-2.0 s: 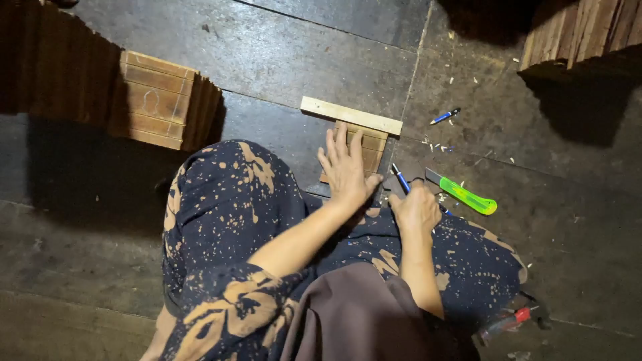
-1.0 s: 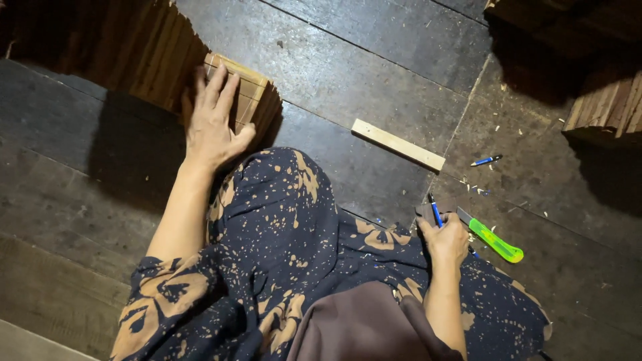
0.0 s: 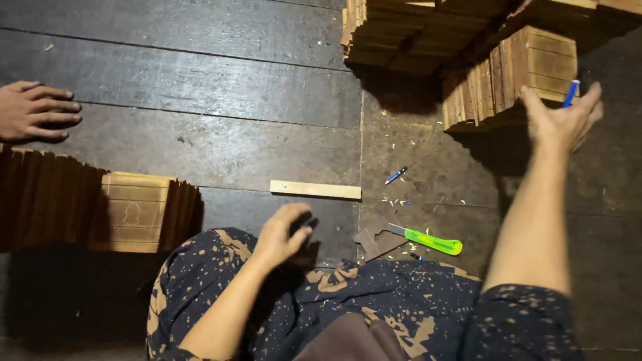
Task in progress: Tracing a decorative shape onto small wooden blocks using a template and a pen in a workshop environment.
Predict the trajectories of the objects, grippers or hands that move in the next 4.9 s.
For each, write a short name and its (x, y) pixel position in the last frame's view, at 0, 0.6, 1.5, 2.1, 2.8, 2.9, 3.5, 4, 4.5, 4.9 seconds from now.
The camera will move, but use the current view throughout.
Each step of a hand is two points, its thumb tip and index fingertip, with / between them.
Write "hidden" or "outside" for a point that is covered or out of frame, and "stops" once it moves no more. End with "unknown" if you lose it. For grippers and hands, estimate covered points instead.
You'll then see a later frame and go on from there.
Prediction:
grooved wooden block: (552, 64) (396, 197) (327, 228) stops
brown cut-out template: (379, 244) (379, 244) (379, 244) (386, 221) (375, 230) (368, 230) (325, 230) (326, 227) stops
long blue pen: (571, 95) (427, 232) (384, 229) (384, 222) (383, 228) (386, 229) (336, 239) (342, 238) (341, 235) (352, 237)
green utility knife: (428, 240) (428, 240) (428, 240) (432, 227) stops
left hand: (307, 228)/(309, 209) (315, 221)/(315, 206) (317, 259)/(321, 216) (323, 256)/(321, 214) (321, 259)/(319, 214) (322, 255)/(318, 212) (307, 233)/(306, 214) (310, 236)/(307, 212) (312, 236)/(307, 207) (322, 254)/(318, 216)
right hand: (525, 90)/(601, 86) (385, 224)/(410, 220) (359, 238)/(385, 234) (364, 234)/(384, 234) (366, 240)/(377, 237) (367, 240)/(375, 237) (319, 249)/(337, 237) (331, 249)/(343, 237) (329, 247)/(343, 230) (334, 247)/(349, 232)

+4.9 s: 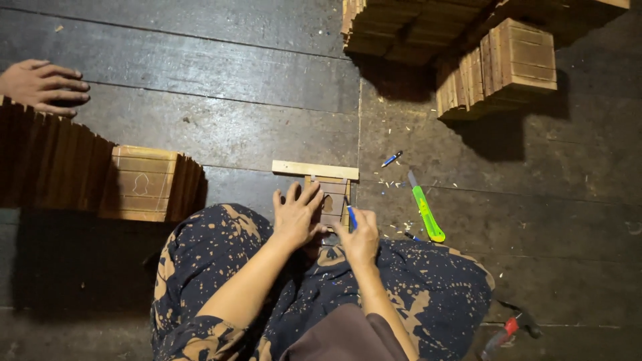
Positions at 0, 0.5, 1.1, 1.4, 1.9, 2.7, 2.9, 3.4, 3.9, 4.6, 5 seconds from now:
long blue pen: (352, 217) (379, 219) (365, 205) (366, 201) (364, 251) (369, 202) (369, 208) (342, 255) hidden hidden hidden
left hand: (324, 230)/(321, 194) (323, 227)/(320, 194) (324, 227)/(322, 193) (325, 226)/(322, 193) (324, 228)/(320, 194) (324, 226)/(322, 192) (325, 226)/(322, 192) (322, 205)/(321, 191) (329, 166)/(334, 141) (325, 170)/(333, 133) (325, 172)/(333, 140)
right hand: (335, 225)/(349, 212) (374, 208)/(372, 208) (352, 196)/(356, 190) (355, 192)/(356, 187) (349, 246)/(350, 242) (356, 192)/(359, 186) (355, 200)/(357, 197) (332, 244)/(327, 237) (321, 213)/(317, 216) (306, 241)/(304, 241) (313, 212)/(314, 218)

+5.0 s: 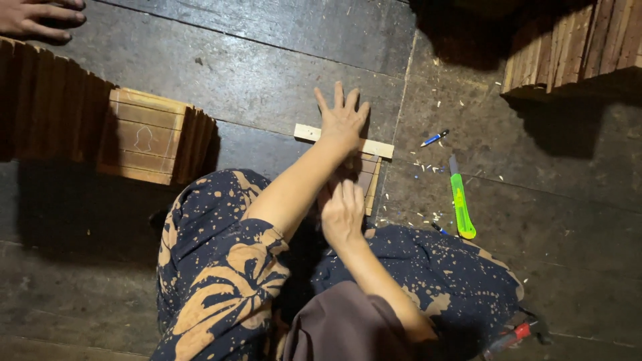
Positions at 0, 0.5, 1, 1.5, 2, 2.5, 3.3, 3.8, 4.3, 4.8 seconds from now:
long blue pen: hidden hidden (410, 204) (375, 169) (372, 159) (387, 152) (395, 172) (367, 205) (364, 203) (370, 202)
left hand: (354, 145)/(368, 108) (357, 145)/(370, 103) (338, 178)/(347, 161) (326, 201)/(343, 168) (332, 188)/(344, 169) (334, 185)/(344, 170) (334, 182)/(342, 168) (335, 190)/(341, 164) stops
right hand: (334, 191)/(334, 197) (324, 220)/(321, 221) (391, 196)/(393, 188) (356, 158)/(361, 152) (353, 155)/(354, 149) (365, 151)/(366, 146) (377, 166)/(376, 163) (356, 191)/(356, 191) stops

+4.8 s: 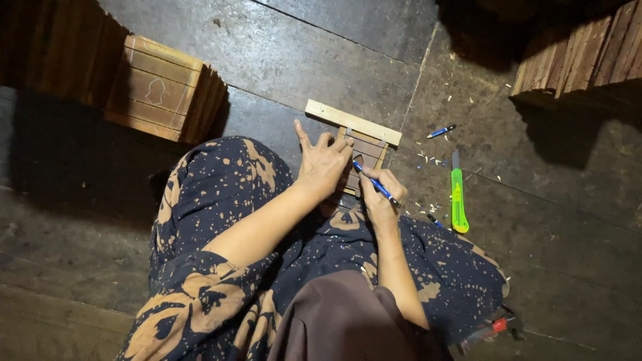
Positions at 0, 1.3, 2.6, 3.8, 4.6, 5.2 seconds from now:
long blue pen: (377, 186) (364, 196) (345, 182) (375, 133) (380, 163) (355, 223)
right hand: (362, 173)/(363, 171) (361, 188)/(356, 177) (354, 171)/(350, 176) (363, 152)/(362, 155) (369, 165)/(371, 163) (346, 206)/(344, 201)

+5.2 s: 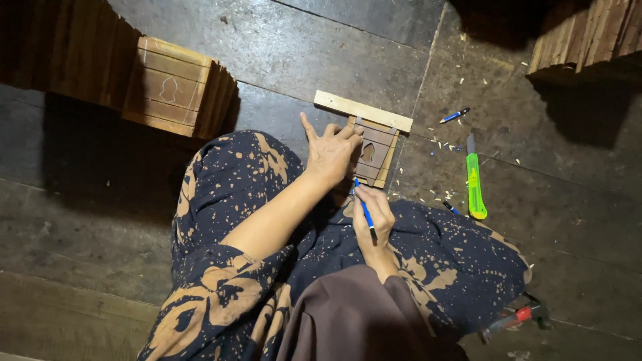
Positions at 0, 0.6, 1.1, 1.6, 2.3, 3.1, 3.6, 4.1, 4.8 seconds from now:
grooved wooden block: (367, 151) (367, 151) (367, 151) (367, 151) (367, 151) (367, 151) (354, 158) (181, 86) (171, 82)
brown cut-out template: (368, 151) (368, 151) (368, 151) (368, 151) (367, 153) (417, 168) stops
long blue pen: (366, 212) (365, 211) (365, 212) (377, 205) (364, 188) (410, 184) (412, 181) stops
left hand: (350, 169)/(357, 144) (350, 169)/(358, 142) (350, 168)/(358, 142) (352, 158)/(360, 143) (353, 144)/(354, 133) (368, 155)/(356, 122) (373, 186)/(372, 133) (218, 128)/(186, 58) (207, 108)/(185, 69)
right hand: (356, 195)/(354, 190) (357, 195)/(354, 192) (363, 195)/(360, 190) (378, 199)/(375, 189) (353, 187)/(369, 164) (400, 195)/(415, 181) (400, 191)/(417, 176) stops

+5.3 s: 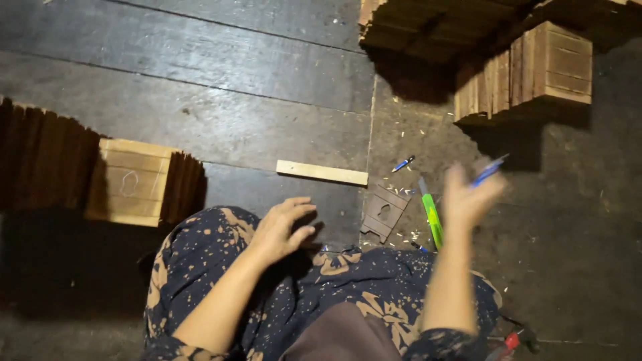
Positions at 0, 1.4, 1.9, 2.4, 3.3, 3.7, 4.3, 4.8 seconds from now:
grooved wooden block: (569, 63) (331, 218) (331, 209) stops
brown cut-out template: (384, 212) (384, 212) (384, 212) (384, 211) (331, 209) stops
long blue pen: (488, 172) (356, 238) (356, 229) (394, 208) (353, 225) (351, 227) (385, 218) (370, 210)
left hand: (311, 229)/(314, 205) (312, 213)/(310, 194) (318, 226)/(313, 187) (318, 241)/(325, 199) (313, 212)/(311, 191) (313, 215)/(312, 190) (324, 231)/(325, 196) (324, 230)/(325, 196)
right hand: (460, 171)/(480, 170) (310, 250)/(351, 231) (331, 240)/(353, 222) (361, 222)/(395, 219) (327, 235)/(351, 219) (333, 235)/(348, 222) (386, 205)/(381, 205) (363, 201)/(365, 198)

